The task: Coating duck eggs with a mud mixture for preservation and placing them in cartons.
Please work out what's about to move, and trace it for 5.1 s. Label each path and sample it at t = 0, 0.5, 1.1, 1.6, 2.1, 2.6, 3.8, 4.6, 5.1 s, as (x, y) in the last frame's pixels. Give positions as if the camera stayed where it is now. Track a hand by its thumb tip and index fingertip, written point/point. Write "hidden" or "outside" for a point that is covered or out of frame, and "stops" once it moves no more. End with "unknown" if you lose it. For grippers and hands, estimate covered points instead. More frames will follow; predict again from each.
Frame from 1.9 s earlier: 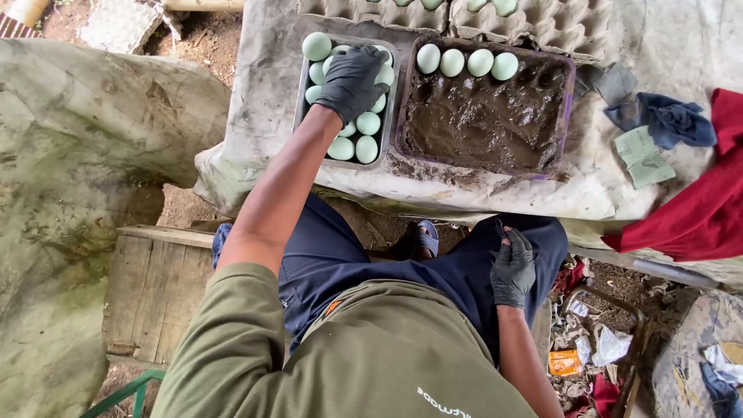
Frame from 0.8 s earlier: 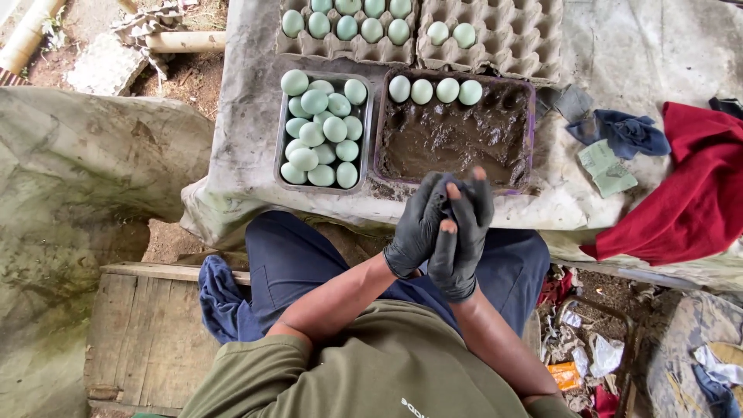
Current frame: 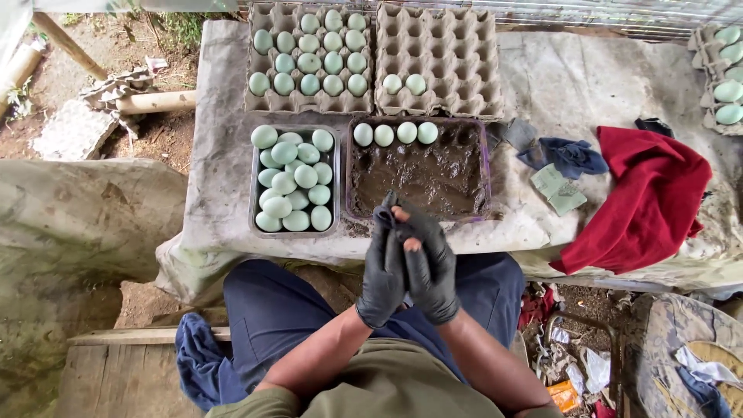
pale green duck egg: hidden (404, 263) hidden hidden hidden hidden (374, 233) (383, 251) (389, 263)
small dark blue-grey wiping cloth: (390, 218) (406, 230) (422, 244) (401, 249) (393, 242) (381, 254) (370, 255) (391, 258) (393, 232)
left hand: (398, 234)/(389, 203) (399, 232)/(395, 205) (414, 242)/(406, 203) (380, 226)/(374, 193) (382, 240)/(376, 208) (387, 242)/(395, 216) (356, 223)/(362, 192) (371, 240)/(376, 211) (374, 246)/(365, 211)
right hand: (410, 236)/(399, 208) (426, 228)/(426, 212) (421, 245)/(418, 223) (409, 254)/(400, 233) (408, 249)/(396, 229) (394, 264)/(389, 238) (385, 283)/(382, 247) (391, 264)/(381, 241) (397, 233)/(383, 214)

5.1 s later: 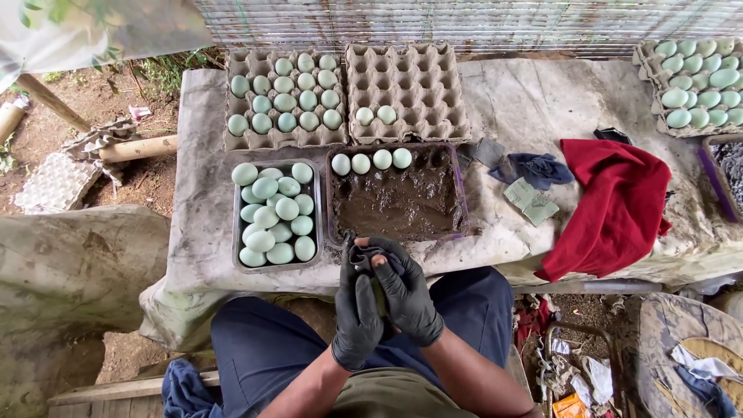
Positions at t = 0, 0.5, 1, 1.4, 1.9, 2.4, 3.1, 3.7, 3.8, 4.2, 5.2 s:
pale green duck egg: (374, 290) (357, 272) (367, 275) (374, 268) (383, 260) (391, 252) (352, 277) (352, 264) (356, 263) (363, 270) (376, 285)
small dark blue-grey wiping cloth: (374, 260) (392, 273) (380, 276) (370, 253) (365, 197) (400, 271) (360, 316) (368, 302) (372, 302) (366, 285) (388, 254)
left hand: (358, 275)/(347, 242) (343, 253)/(338, 219) (348, 257)/(343, 223) (363, 254)/(360, 222) (355, 203)/(356, 178) (384, 234)/(389, 211) (334, 265)/(326, 228) (341, 252)/(348, 226) (344, 255)/(345, 224) (345, 254)/(341, 226) (379, 262)/(385, 243)
right hand: (377, 261)/(363, 243) (387, 287)/(390, 258) (381, 297)/(383, 257) (383, 266)/(374, 235) (380, 212)/(371, 188) (403, 252)/(409, 244) (381, 279)/(377, 251) (370, 299)/(365, 269) (373, 298)/(367, 267) (366, 292)/(361, 266) (387, 259)/(386, 238)

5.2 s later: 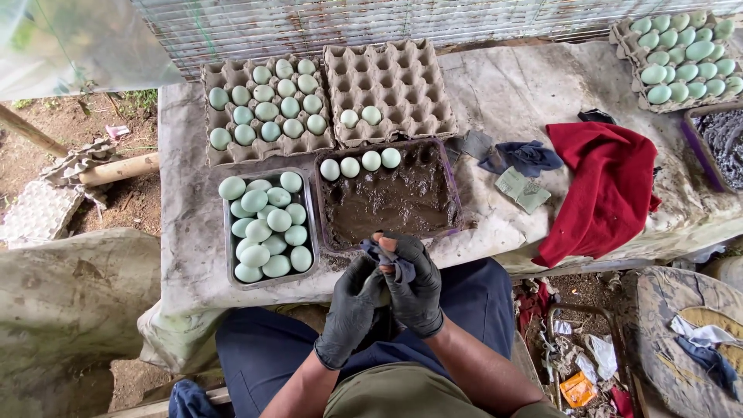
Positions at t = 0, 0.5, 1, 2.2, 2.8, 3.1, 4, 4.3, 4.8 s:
pale green duck egg: (378, 290) (361, 273) hidden (346, 249) hidden hidden hidden hidden (345, 264)
small dark blue-grey wiping cloth: (388, 259) (384, 271) (380, 262) (355, 297) (371, 283) (384, 270) (372, 276) (356, 282) (361, 278)
left hand: (379, 267)/(383, 246) (363, 255)/(367, 254) (368, 270)/(376, 264) (327, 240)/(341, 238) (354, 254)/(346, 227) (360, 273)/(353, 239) (361, 268)/(356, 239) (351, 260)/(343, 232) (326, 255)/(325, 222)
right hand: (387, 265)/(384, 243) (379, 282)/(371, 251) (376, 263)/(363, 239) (364, 306)/(356, 283) (375, 291)/(367, 262) (385, 267)/(368, 245) (375, 282)/(364, 257) (366, 298)/(358, 270) (366, 309)/(358, 284)

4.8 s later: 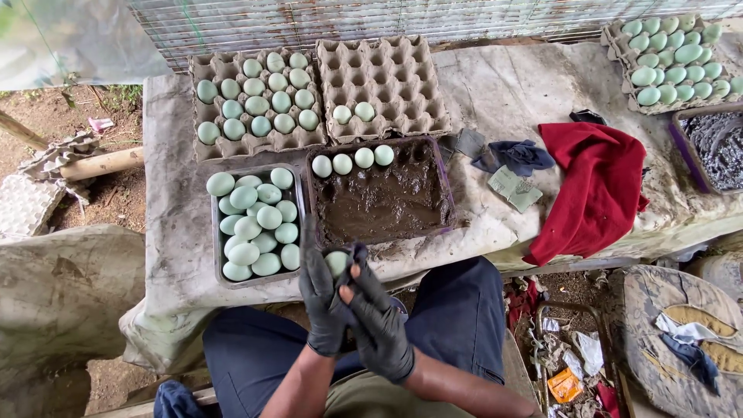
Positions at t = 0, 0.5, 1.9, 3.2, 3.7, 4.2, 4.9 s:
pale green duck egg: (336, 265) hidden (352, 256) hidden (343, 266) (352, 274) (366, 286)
small dark blue-grey wiping cloth: (352, 279) (373, 266) (349, 286) (370, 265) (347, 301) (350, 290) (383, 268)
left hand: (317, 255)/(316, 221) (360, 269)/(361, 253) (341, 259)/(343, 244) (355, 265)/(359, 248) (341, 264)/(347, 264) (342, 267)/(348, 257) (378, 275)/(376, 264)
right hand: (357, 310)/(349, 285) (373, 273)/(364, 250) (357, 298)/(353, 273) (373, 277)/(360, 252) (358, 303)/(350, 274) (364, 297)/(356, 270) (383, 268)/(373, 253)

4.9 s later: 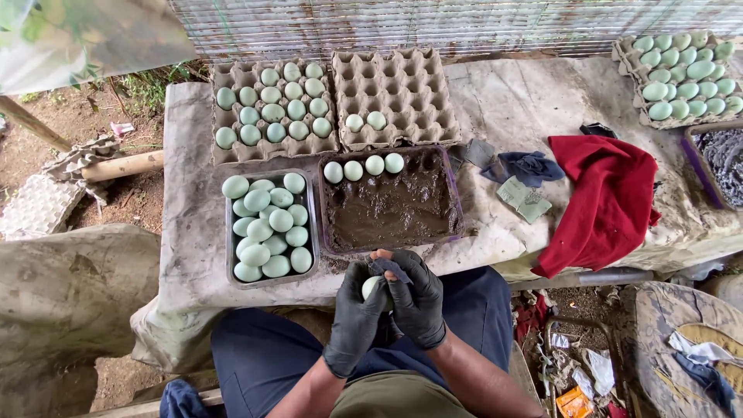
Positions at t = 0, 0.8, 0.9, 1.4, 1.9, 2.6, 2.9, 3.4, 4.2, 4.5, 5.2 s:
pale green duck egg: (373, 289) hidden hidden hidden hidden hidden (348, 266) (375, 294) hidden hidden (398, 264)
small dark blue-grey wiping cloth: (390, 271) (363, 270) (359, 270) (359, 280) (359, 285) (364, 274) (383, 285) (385, 284) (378, 274) (383, 270) (417, 242)
left hand: (385, 279)/(384, 268) (360, 264)/(374, 255) (353, 261)/(371, 259) (349, 271)/(348, 255) (367, 279)/(361, 263) (375, 263)/(381, 260) (331, 244)/(345, 242) (385, 282)/(390, 286) (381, 258)/(377, 244) (382, 256)/(374, 225) (379, 252)/(386, 247)
right hand: (390, 271)/(381, 256) (373, 296)/(373, 265) (366, 307)/(371, 263) (377, 303)/(369, 270) (376, 300)/(365, 269) (373, 294)/(370, 266) (389, 307)/(385, 280) (396, 283)/(388, 266) (391, 296)/(388, 259) (395, 279)/(387, 251) (427, 240)/(415, 229)

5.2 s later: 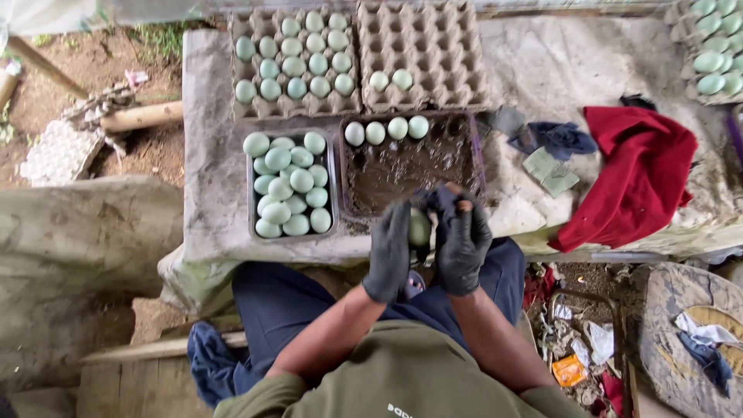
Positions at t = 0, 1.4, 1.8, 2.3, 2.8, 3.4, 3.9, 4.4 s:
pale green duck egg: (418, 228) (400, 218) (436, 116) (433, 95) (431, 76) stops
small dark blue-grey wiping cloth: (442, 207) (414, 228) (452, 120) (431, 70) (441, 110) (451, 216) (369, 237) (360, 237)
left hand: (400, 214)/(408, 210) (385, 199)/(397, 186) (377, 240)/(379, 234) (324, 258)/(320, 245) (310, 202)/(317, 180) (310, 184)/(297, 157) (372, 239)/(372, 213) (360, 220)/(361, 217)
right hand: (453, 205)/(441, 194) (403, 231)/(407, 202) (434, 121)/(441, 114) (428, 76)/(427, 72) (434, 107)/(433, 109) (443, 212)/(444, 198) (377, 224)/(368, 205) (375, 246)/(361, 218)

